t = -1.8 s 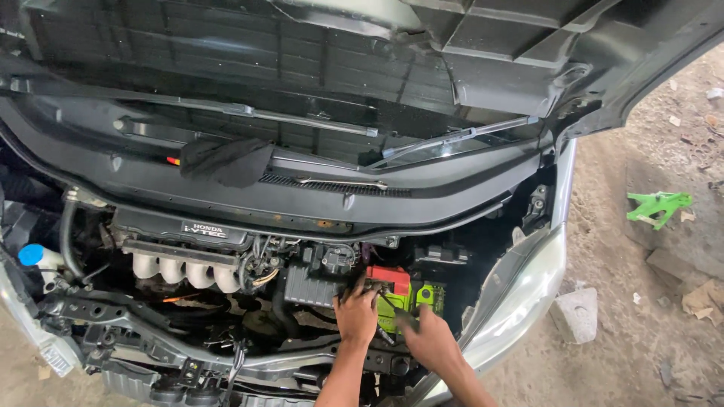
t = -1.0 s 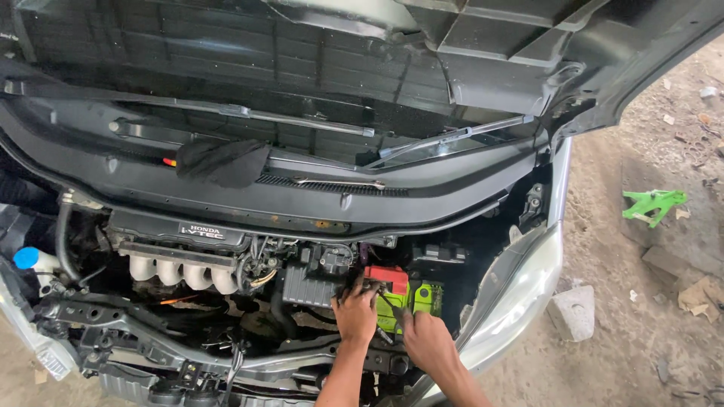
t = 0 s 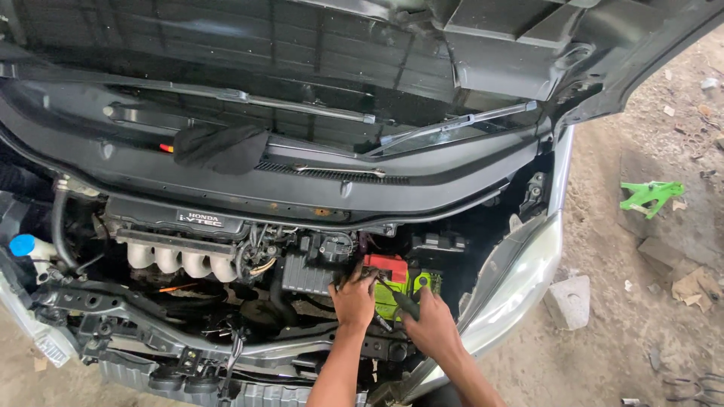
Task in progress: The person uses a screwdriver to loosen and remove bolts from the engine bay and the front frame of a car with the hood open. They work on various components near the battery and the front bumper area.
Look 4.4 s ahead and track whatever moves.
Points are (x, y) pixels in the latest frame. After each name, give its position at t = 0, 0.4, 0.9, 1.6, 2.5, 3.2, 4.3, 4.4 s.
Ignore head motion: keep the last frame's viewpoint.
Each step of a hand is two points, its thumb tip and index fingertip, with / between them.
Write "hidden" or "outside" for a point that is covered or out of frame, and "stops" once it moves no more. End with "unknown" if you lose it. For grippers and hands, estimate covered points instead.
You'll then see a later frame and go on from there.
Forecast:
dark-handled screwdriver: (397, 296) (397, 299) (396, 301) (396, 304) (415, 348) (416, 355) (388, 328) (389, 329)
left hand: (374, 285)/(378, 273) (374, 289)/(378, 277) (374, 288)/(379, 274) (376, 287)/(381, 277) (378, 334)/(373, 317) (383, 339)/(376, 326) (381, 335)/(377, 338) (381, 338)/(377, 339)
right hand: (403, 313)/(418, 306) (400, 323)/(418, 307) (402, 315)/(410, 323) (389, 322)/(416, 313) (433, 361)/(427, 352) (417, 367)/(419, 357) (396, 328)/(404, 315) (392, 319)/(405, 319)

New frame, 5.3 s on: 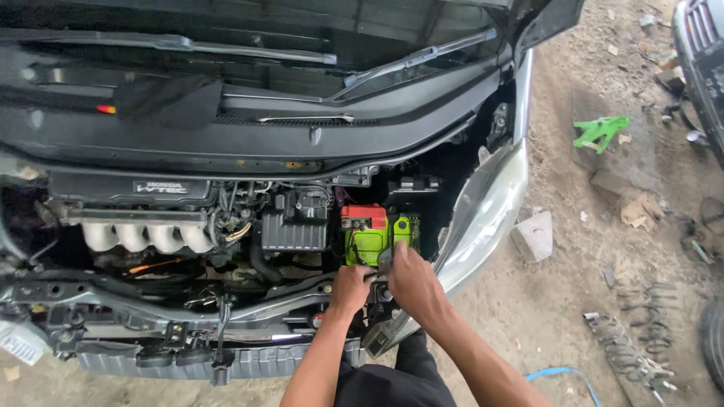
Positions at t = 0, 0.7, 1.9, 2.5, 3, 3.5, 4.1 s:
dark-handled screwdriver: (382, 269) (383, 266) (384, 270) (385, 268) (385, 268) (392, 280) (389, 292)
left hand: (374, 276)/(372, 271) (375, 276)/(373, 271) (373, 278)/(371, 273) (373, 279)/(371, 274) (372, 281)/(371, 275) (362, 287)/(370, 271) (363, 297)/(361, 285)
right hand: (389, 273)/(394, 256) (387, 268)/(401, 251) (383, 276)/(400, 263) (388, 271)/(406, 269) (389, 267)/(403, 261) (392, 284)/(402, 286) (391, 300)/(394, 288)

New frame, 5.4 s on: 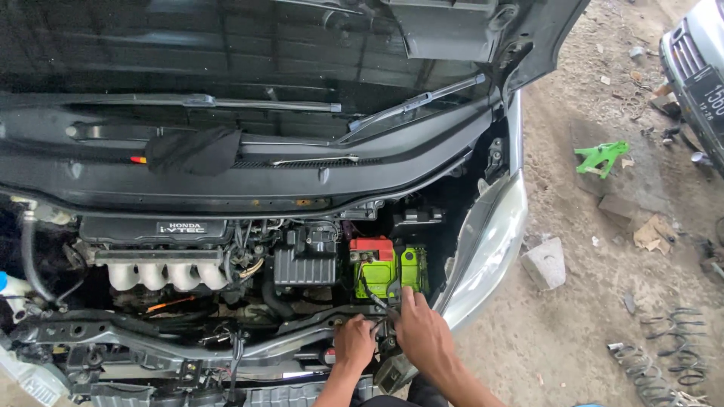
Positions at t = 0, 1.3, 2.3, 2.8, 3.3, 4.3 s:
dark-handled screwdriver: (389, 313) (388, 314) (397, 320) (393, 339) (426, 358) (425, 357)
left hand: (377, 327)/(374, 331) (376, 330)/(373, 333) (370, 335)/(373, 333) (371, 341)/(370, 329) (406, 364)/(396, 343) (408, 358)/(408, 361)
right hand: (394, 313)/(404, 298) (387, 311)/(410, 312) (396, 318)/(414, 317) (389, 337)/(407, 324) (426, 367)/(433, 362) (419, 362)/(435, 344)

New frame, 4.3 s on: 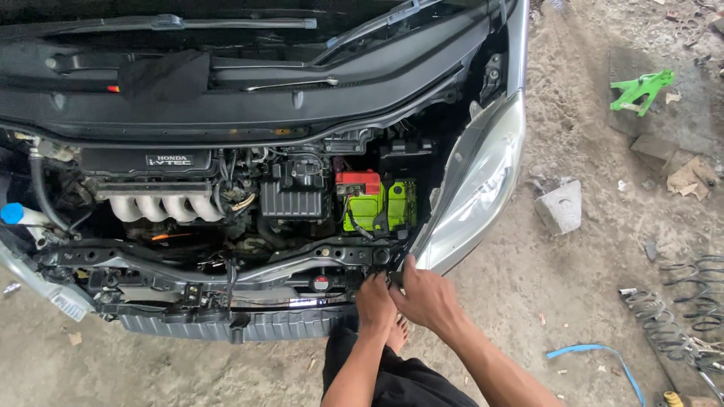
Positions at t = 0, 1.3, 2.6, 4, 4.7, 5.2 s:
dark-handled screwdriver: (397, 277) (384, 268) (388, 255) (392, 273) (391, 277) (387, 294)
left hand: (389, 282)/(390, 285) (386, 289)/(385, 274) (381, 272)/(382, 283) (376, 274)/(380, 283) (379, 277)/(380, 280) (378, 293)/(377, 280)
right hand: (390, 280)/(409, 266) (372, 275)/(393, 263) (380, 263)/(399, 260) (404, 281)/(405, 255) (403, 296)/(402, 271) (386, 293)/(401, 308)

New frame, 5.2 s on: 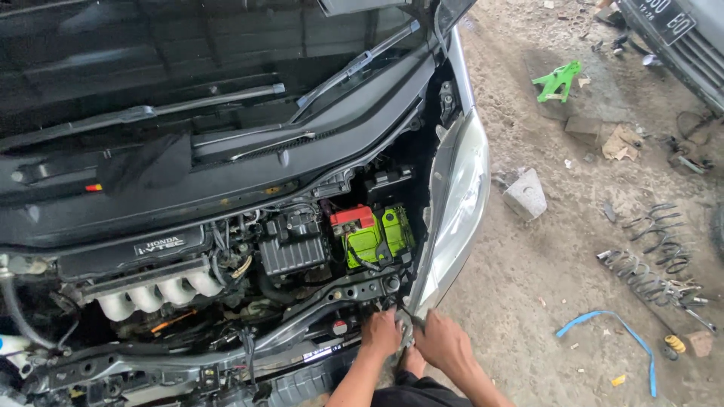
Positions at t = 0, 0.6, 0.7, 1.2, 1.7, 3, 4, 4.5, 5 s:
dark-handled screwdriver: (414, 320) (397, 352) stops
left hand: (401, 321)/(395, 309) (382, 320)/(387, 328) (381, 316)/(387, 323) (381, 315)/(380, 309) (384, 310)/(380, 307) (386, 309)/(384, 307) (383, 310)/(382, 309) (385, 312)/(382, 309) (382, 314)/(377, 312)
right hand: (413, 319)/(430, 329) (400, 371)/(408, 359) (398, 368)/(405, 366) (396, 366)/(393, 372) (397, 372)/(396, 372) (401, 364)/(395, 367) (409, 362)/(405, 382) (399, 367)/(403, 370) (399, 371)/(401, 371)

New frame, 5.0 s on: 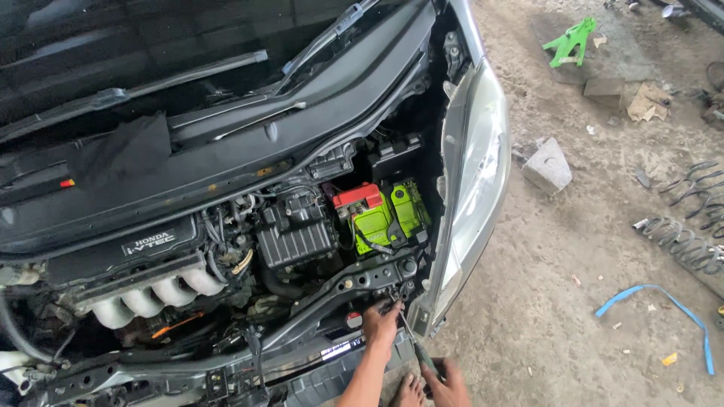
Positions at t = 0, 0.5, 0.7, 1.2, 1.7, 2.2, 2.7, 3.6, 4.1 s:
dark-handled screwdriver: (416, 346) (409, 346) (408, 346) (406, 348) stops
right hand: (423, 366)/(425, 366) (414, 364)/(417, 373) (412, 365)/(415, 378) (414, 363)/(414, 363) (410, 369)/(416, 374) (423, 357)/(412, 372) (405, 367)/(406, 376) (402, 371)/(411, 372) (408, 369)/(415, 376)

